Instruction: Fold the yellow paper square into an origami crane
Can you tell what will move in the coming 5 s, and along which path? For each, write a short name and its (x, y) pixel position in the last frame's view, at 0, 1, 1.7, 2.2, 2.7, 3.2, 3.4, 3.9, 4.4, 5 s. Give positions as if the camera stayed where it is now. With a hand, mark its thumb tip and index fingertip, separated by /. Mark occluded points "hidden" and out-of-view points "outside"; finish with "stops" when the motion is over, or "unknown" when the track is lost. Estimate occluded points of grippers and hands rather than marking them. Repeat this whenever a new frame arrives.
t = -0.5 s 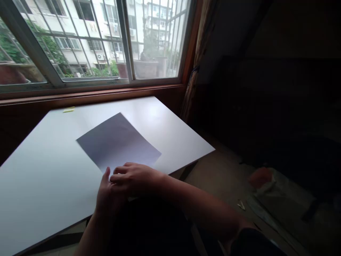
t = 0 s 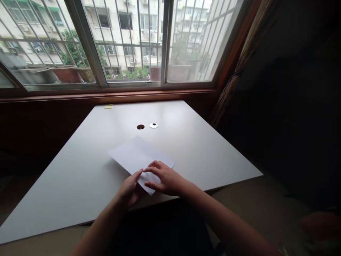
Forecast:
white paper sheet: (140, 159) (139, 162) (140, 163) (123, 158) (134, 172) (130, 165) (131, 162) (137, 168) (152, 186) (152, 186)
white paper sheet: (142, 158) (142, 159) (143, 159) (141, 170) (182, 147) (180, 156) (181, 158) (194, 154) (151, 152) (128, 140)
left hand: (145, 170)/(149, 170) (144, 174)/(143, 178) (144, 175)/(143, 178) (136, 177)/(138, 182) (116, 174)/(118, 178) (114, 168)/(113, 166) (111, 166)/(112, 166) (119, 168)/(117, 160) (123, 167)/(121, 163) (123, 166)/(125, 152)
right hand: (146, 187)/(143, 173) (146, 180)/(142, 186) (148, 180)/(143, 185) (159, 172)/(156, 175) (208, 156)/(206, 154) (203, 160)/(200, 156) (206, 162)/(204, 159) (220, 164)/(217, 161) (171, 160)/(169, 154) (137, 153)/(138, 149)

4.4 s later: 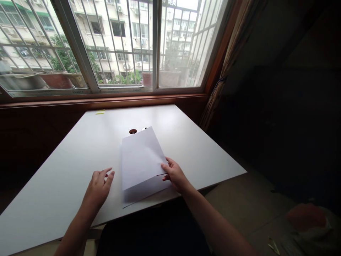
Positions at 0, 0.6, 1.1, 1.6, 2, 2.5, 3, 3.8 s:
white paper sheet: (143, 191) (143, 191) (149, 169) (157, 167) (148, 166) (151, 167) stops
white paper sheet: (142, 156) (119, 145) (89, 143) (83, 141) (78, 140) stops
left hand: (114, 173)/(112, 169) (114, 172)/(115, 158) (74, 157)/(83, 151) unknown
right hand: (161, 164)/(160, 157) (129, 158)/(130, 153) (145, 162)/(141, 157) (150, 168)/(145, 161) (141, 168)/(138, 161) (176, 163)/(173, 155) (181, 170)/(179, 162) (174, 167)/(171, 157)

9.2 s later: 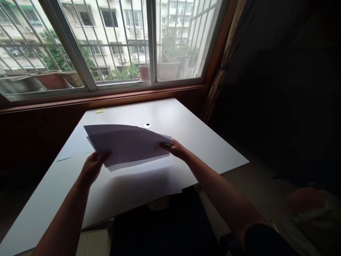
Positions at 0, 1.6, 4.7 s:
small stack of white paper sheets: (128, 145) hidden (78, 136)
right hand: (160, 146)/(157, 144) (158, 145)/(155, 141) (159, 153)/(154, 151)

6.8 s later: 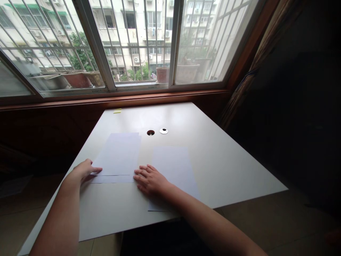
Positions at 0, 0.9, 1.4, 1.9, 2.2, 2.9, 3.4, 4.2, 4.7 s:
white paper sheet: (113, 179) (113, 179) (113, 179) (116, 179) (126, 181) (131, 181) (135, 181) (131, 181) (131, 188)
small stack of white paper sheets: (118, 154) (118, 155) (120, 154) (122, 154) (127, 155) (131, 156) (131, 156) (129, 154) (134, 156)
left hand: (97, 163)/(91, 162) (98, 165)/(94, 163) (102, 166)/(99, 158) unknown
right hand: (138, 187)/(134, 177) (138, 187)/(134, 177) (138, 187)/(134, 176) (139, 182)/(136, 171) (145, 175)/(145, 169) (151, 167)/(150, 158) (147, 156)/(149, 151) (141, 147)/(141, 151) (140, 155)/(141, 152)

